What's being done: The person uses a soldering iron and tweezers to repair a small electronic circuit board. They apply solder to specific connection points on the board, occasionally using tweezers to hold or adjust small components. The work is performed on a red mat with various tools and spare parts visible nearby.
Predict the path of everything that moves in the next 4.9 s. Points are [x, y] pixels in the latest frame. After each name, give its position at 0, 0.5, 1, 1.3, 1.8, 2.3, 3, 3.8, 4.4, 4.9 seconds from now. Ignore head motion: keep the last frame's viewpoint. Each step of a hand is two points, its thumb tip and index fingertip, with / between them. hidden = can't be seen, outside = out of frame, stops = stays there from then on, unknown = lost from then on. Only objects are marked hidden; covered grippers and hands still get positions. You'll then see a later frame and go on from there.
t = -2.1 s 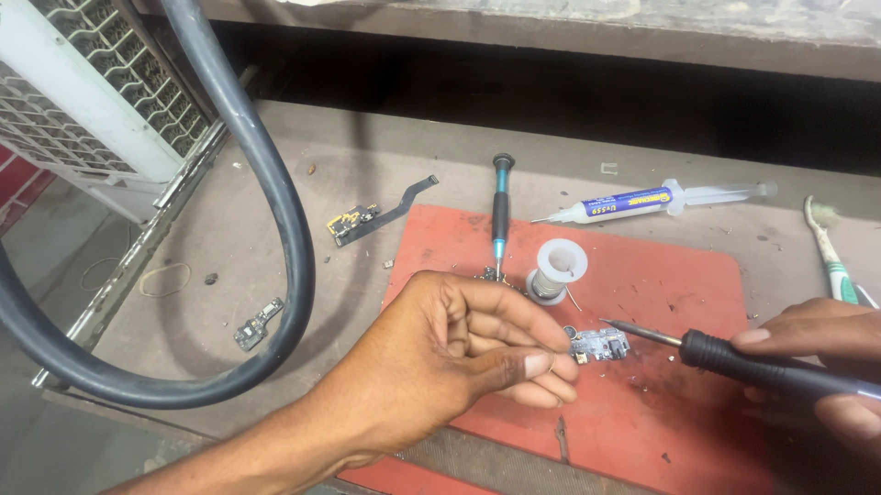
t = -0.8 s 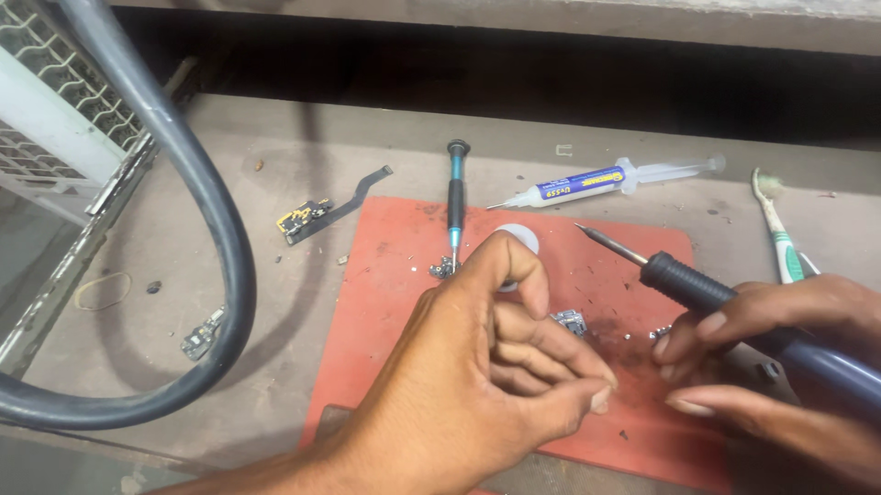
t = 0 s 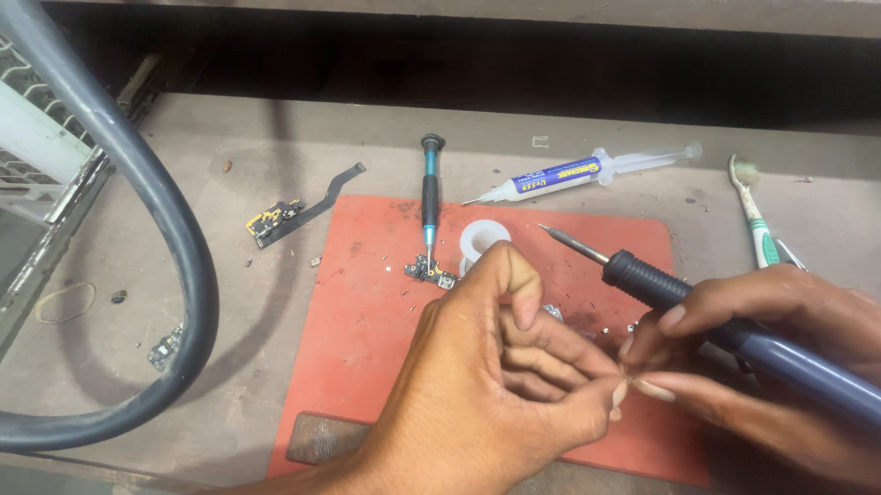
soldering iron with blue and black handle: [681, 304] [678, 301] [672, 306] [674, 301] [679, 300] [679, 305] [687, 307] [696, 285] [696, 298] [686, 305]
short thin copper wire: [626, 374] [627, 368] [623, 372] [619, 368] [622, 366] [619, 367] [567, 342] [504, 310] [627, 364] [621, 367]
left hand: [611, 385]/[522, 325] [614, 388]/[526, 328] [604, 388]/[536, 334] [598, 381]/[520, 322] [586, 364]/[577, 345] [602, 382]/[611, 378] [608, 370]/[611, 394] [484, 334]/[498, 323] [605, 375]/[620, 363] [609, 382]/[620, 362]
right hand: [662, 377]/[677, 317] [662, 367]/[671, 314] [666, 370]/[664, 323] [665, 365]/[669, 321] [671, 361]/[678, 319] [668, 371]/[672, 330] [667, 370]/[679, 334] [675, 362]/[692, 303] [674, 369]/[693, 305] [669, 367]/[682, 321]

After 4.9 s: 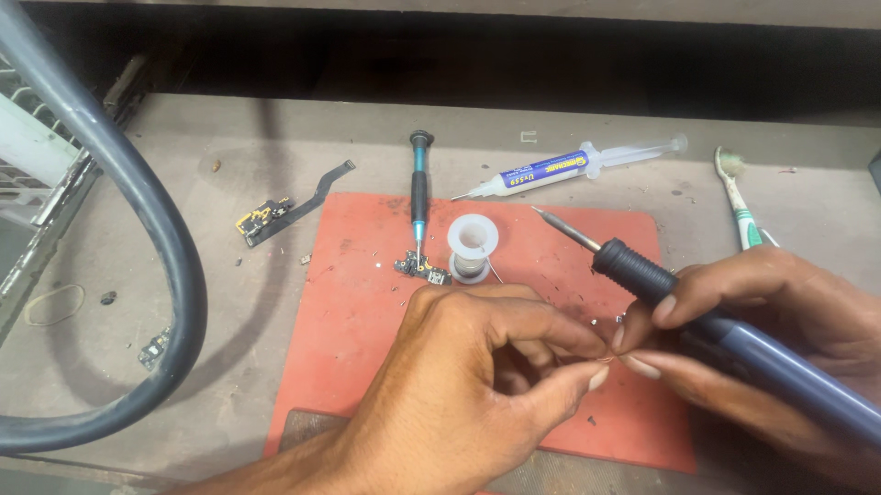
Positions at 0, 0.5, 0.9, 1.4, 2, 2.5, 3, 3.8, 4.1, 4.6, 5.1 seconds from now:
soldering iron with blue and black handle: [673, 296] [675, 292] [683, 285] [685, 280] [689, 285] [705, 275] [703, 275] [703, 279] [697, 278] [694, 287] [701, 278]
short thin copper wire: [610, 357] [619, 354] [622, 346] [625, 336] [630, 349] [635, 335] [632, 339] stops
left hand: [598, 373]/[609, 353] [609, 371]/[615, 362] [606, 360]/[614, 348] [609, 344]/[618, 350] [613, 371]/[627, 361] [618, 349]/[630, 350] [633, 368]/[628, 351] [609, 368]/[621, 337] [615, 361]/[623, 340] [615, 353]/[622, 342] [618, 355]/[615, 331]
right hand: [658, 358]/[669, 311] [660, 358]/[670, 312] [664, 354]/[673, 304] [671, 347]/[679, 295] [669, 353]/[689, 300] [669, 355]/[697, 287] [677, 347]/[697, 291] [681, 349]/[697, 293] [676, 349]/[691, 292] [683, 345]/[688, 296] [684, 335]/[695, 287]

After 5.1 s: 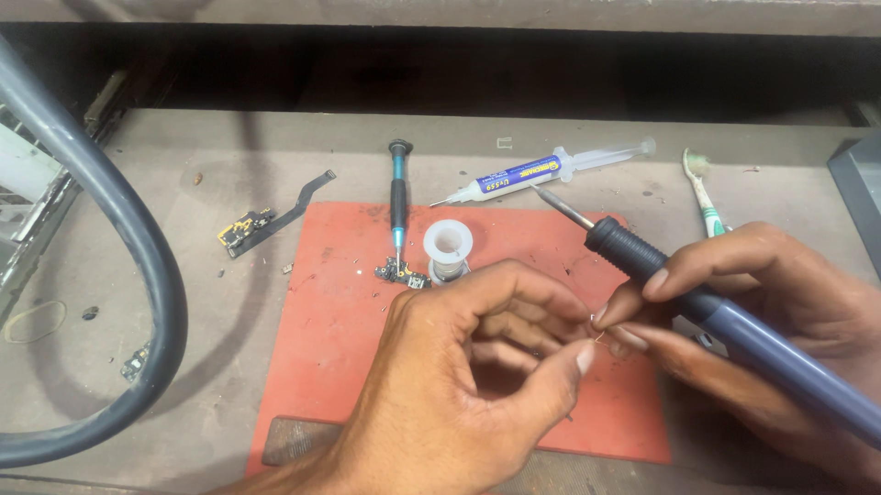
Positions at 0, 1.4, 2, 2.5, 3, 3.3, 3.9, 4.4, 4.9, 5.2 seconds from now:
soldering iron with blue and black handle: [666, 276] [668, 281] [736, 293] [740, 296] [703, 314] [697, 331] [682, 336] [668, 344] [665, 346] [659, 348]
short thin copper wire: [599, 336] [587, 335] hidden hidden hidden hidden hidden hidden [471, 317] [471, 316]
left hand: [585, 353]/[584, 329] [562, 346]/[570, 344] [486, 361]/[496, 335] [453, 352]/[465, 323] [463, 350]/[467, 323] [467, 342]/[474, 327] [461, 335]/[472, 324] [460, 337]/[471, 328] [455, 331]/[461, 335] [451, 330]/[464, 331]
right hand: [653, 332]/[660, 285] [656, 333]/[662, 292] [770, 288]/[741, 273] [770, 259]/[741, 281] [723, 316]/[724, 297] [704, 333]/[714, 303] [688, 340]/[697, 308] [680, 358]/[681, 319] [672, 360]/[671, 316] [664, 364]/[663, 323]

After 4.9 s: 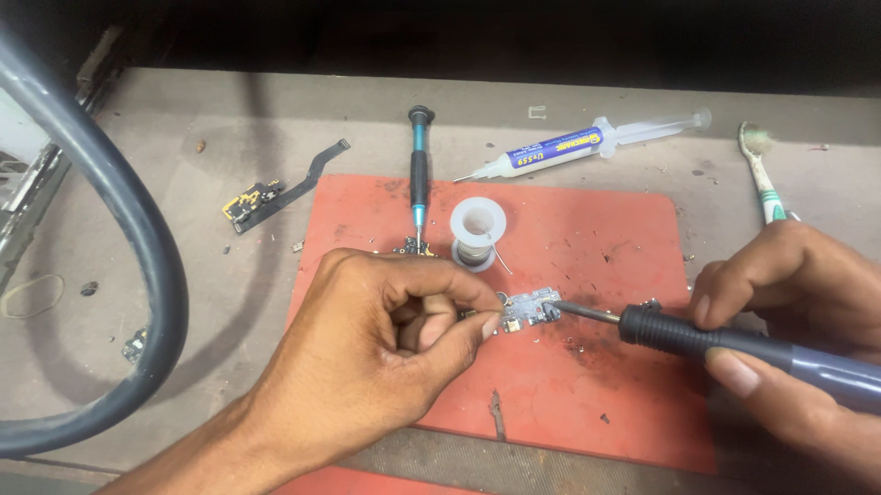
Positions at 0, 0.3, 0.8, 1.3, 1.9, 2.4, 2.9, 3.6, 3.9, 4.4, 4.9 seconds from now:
soldering iron with blue and black handle: [716, 344] [710, 346] [700, 349] [694, 360] [690, 366] [688, 369] [683, 381] [687, 383] stops
short thin copper wire: [501, 311] [501, 310] [519, 324] [523, 324] [523, 324] [523, 324] [521, 323] [519, 328] [517, 329] hidden hidden
left hand: [483, 325]/[490, 330] [480, 325]/[494, 326] [495, 336]/[506, 333] [502, 337]/[513, 330] [501, 340]/[510, 328] [500, 341]/[509, 328] [497, 342]/[506, 327] [487, 344]/[503, 325] [484, 344]/[503, 322] [490, 343]/[502, 322] [491, 345]/[504, 320]
right hand: [724, 360]/[725, 311] [714, 364]/[716, 319] [704, 364]/[707, 320] [690, 370]/[697, 330] [681, 375]/[691, 343] [675, 378]/[691, 347] [666, 383]/[683, 363] [680, 395]/[695, 355] [686, 396]/[702, 354] [691, 390]/[713, 346] [681, 387]/[706, 349]

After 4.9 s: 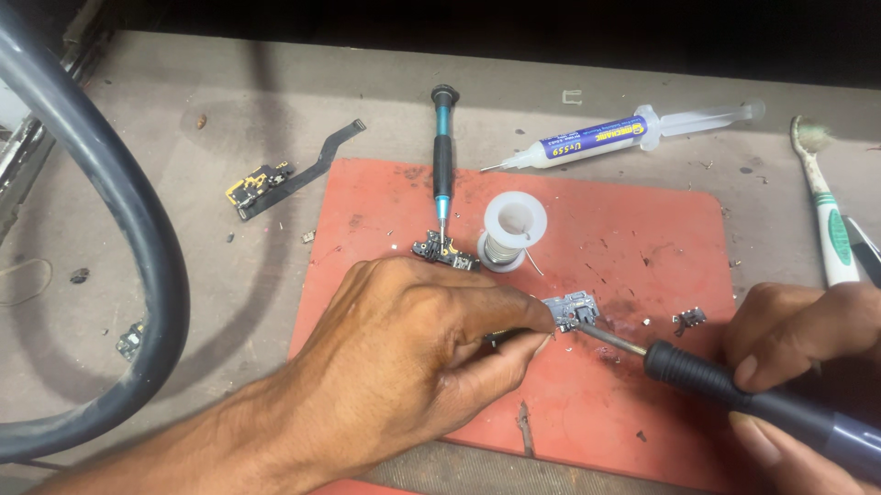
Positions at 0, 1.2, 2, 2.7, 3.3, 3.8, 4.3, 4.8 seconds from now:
right hand: [722, 396]/[757, 358] [716, 402]/[748, 364] [719, 400]/[753, 362] [714, 400]/[749, 363] [713, 404]/[746, 376] [720, 398]/[753, 359] [725, 402]/[755, 355] [719, 403]/[752, 366]

